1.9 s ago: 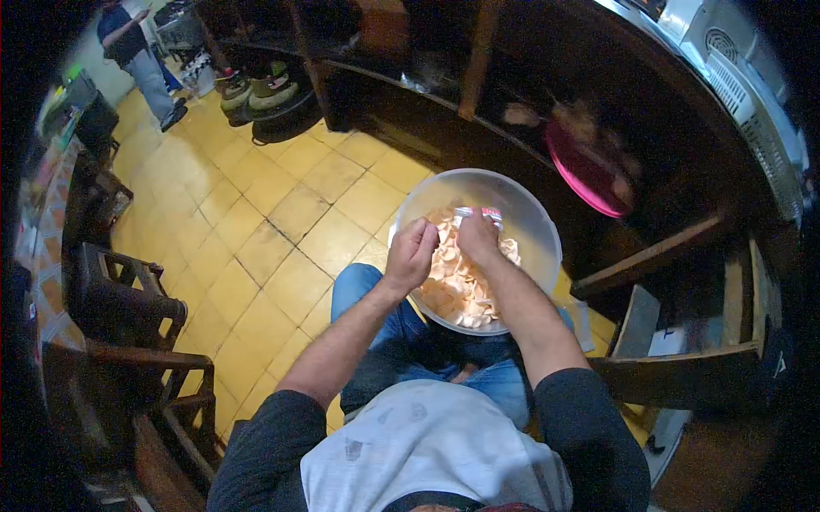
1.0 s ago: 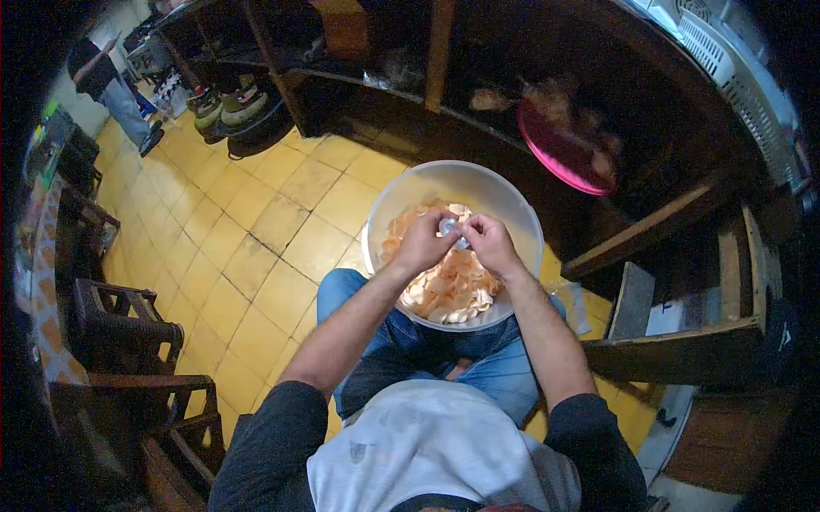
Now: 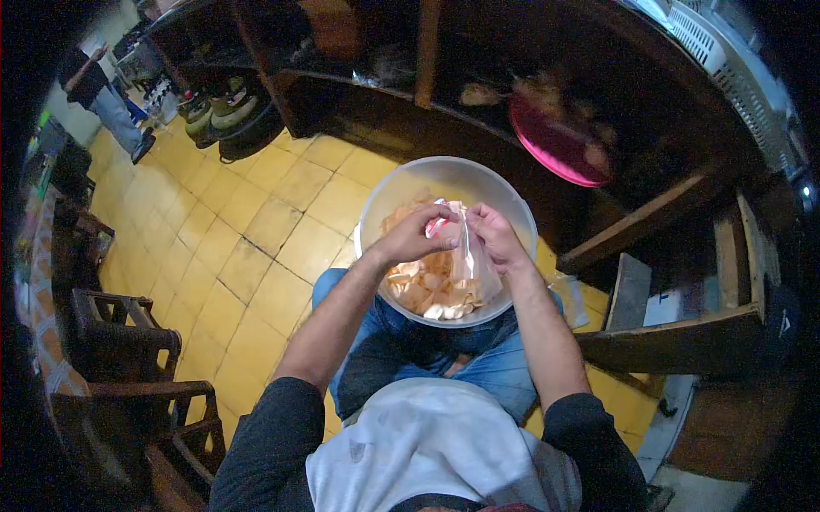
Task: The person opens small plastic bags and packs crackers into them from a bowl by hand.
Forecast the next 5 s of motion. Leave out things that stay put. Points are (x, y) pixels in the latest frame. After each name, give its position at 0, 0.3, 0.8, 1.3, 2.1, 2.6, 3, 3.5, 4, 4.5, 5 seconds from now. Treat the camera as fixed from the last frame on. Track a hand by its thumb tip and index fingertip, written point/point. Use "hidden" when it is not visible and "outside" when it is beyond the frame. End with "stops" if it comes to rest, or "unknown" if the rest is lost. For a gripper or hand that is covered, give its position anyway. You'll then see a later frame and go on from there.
small clear plastic bag: (471, 253) (443, 222) (432, 216) (456, 228) (454, 226) (459, 223) (450, 233) (447, 228) (452, 220) (443, 215) (435, 215)
left hand: (455, 242)/(456, 219) (421, 205)/(425, 199) (403, 201)/(408, 195) (449, 223)/(440, 204) (438, 216)/(428, 215) (441, 220)/(447, 215) (447, 226)/(442, 212) (429, 213)/(440, 211) (437, 214)/(436, 209) (450, 229)/(452, 229) (424, 226)/(434, 215)
right hand: (469, 212)/(467, 216) (474, 213)/(469, 200) (460, 227)/(457, 208) (467, 218)/(468, 221) (470, 213)/(483, 223) (476, 209)/(464, 215) (455, 259)/(455, 246) (468, 233)/(453, 243) (471, 219)/(477, 209) (461, 258)/(451, 247) (467, 249)/(455, 227)

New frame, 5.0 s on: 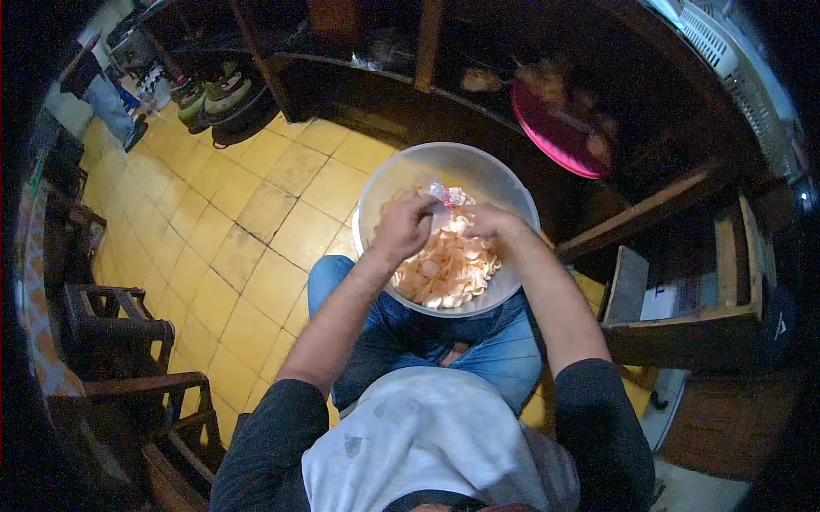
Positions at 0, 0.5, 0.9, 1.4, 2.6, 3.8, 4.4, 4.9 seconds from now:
small clear plastic bag: (437, 202) (422, 200) (440, 209) (440, 203) (439, 208) (403, 197) (423, 206) (419, 207)
few pale orange crackers: hidden (465, 230) (461, 226) (461, 218) (447, 223) hidden hidden hidden
few pale orange crackers: hidden hidden hidden hidden hidden (439, 230) (443, 207) (433, 214)
left hand: (426, 213)/(436, 203) (420, 198)/(423, 189) (449, 219)/(450, 207) (442, 216)/(449, 205) (448, 216)/(453, 205) (402, 193)/(410, 182) (419, 206)/(425, 197) (428, 211)/(432, 206)
right hand: (466, 237)/(454, 215) (466, 244)/(458, 225) (445, 233)/(441, 227) (442, 227)/(451, 209) (448, 226)/(451, 210) (438, 246)/(426, 239) (429, 212)/(432, 191) (420, 219)/(431, 213)

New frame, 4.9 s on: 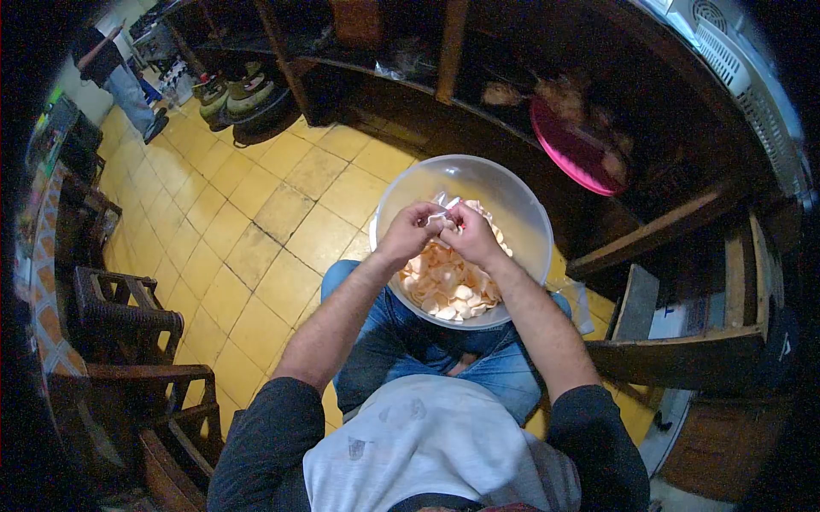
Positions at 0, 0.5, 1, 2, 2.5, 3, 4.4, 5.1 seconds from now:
left hand: (445, 222)/(449, 217) (439, 217)/(443, 214) (444, 219)/(441, 207) (447, 223)/(450, 214) (435, 211)/(440, 209) (423, 211)/(424, 202) (435, 213)/(436, 211) (448, 230)/(439, 214)
right hand: (437, 229)/(448, 224) (441, 229)/(445, 220) (444, 224)/(457, 221) (452, 217)/(460, 215) (448, 218)/(450, 206) (460, 206)/(464, 203) (444, 233)/(442, 215) (442, 233)/(450, 217)

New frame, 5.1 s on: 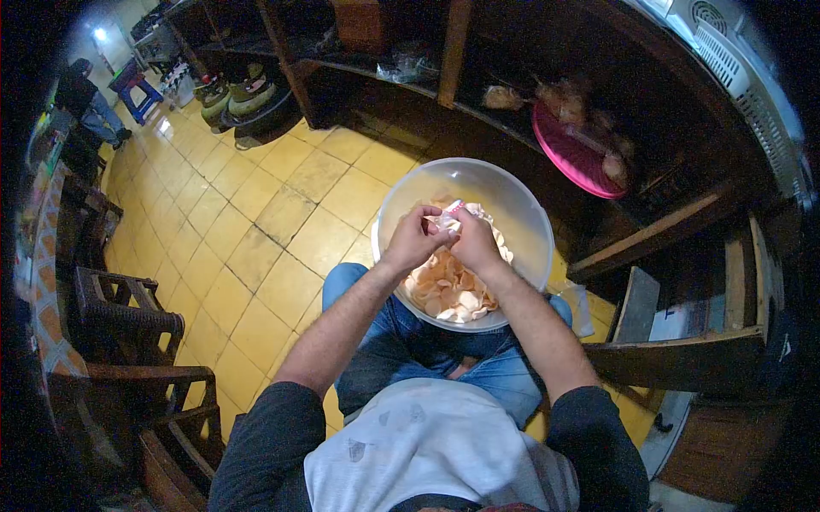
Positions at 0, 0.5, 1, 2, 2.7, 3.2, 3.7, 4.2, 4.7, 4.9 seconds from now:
small clear plastic bag: (439, 225) (443, 224) (438, 227) (455, 230) (471, 225) (464, 218) (454, 234) (459, 226) (460, 232) (464, 233)
left hand: (449, 234)/(440, 217) (441, 222)/(442, 219) (441, 220)/(441, 219) (447, 220)/(446, 219) (462, 250)/(460, 223) (444, 238)/(438, 217) (467, 249)/(460, 214) (450, 242)/(444, 223) (461, 248)/(454, 240) (469, 263)/(461, 254)
right hand: (443, 236)/(451, 220) (453, 228)/(451, 217) (445, 235)/(443, 226) (468, 214)/(473, 214) (496, 191)/(503, 188) (495, 193)/(491, 192) (452, 229)/(450, 224) (450, 234)/(454, 228) (456, 212)/(456, 217) (468, 200)/(467, 207)

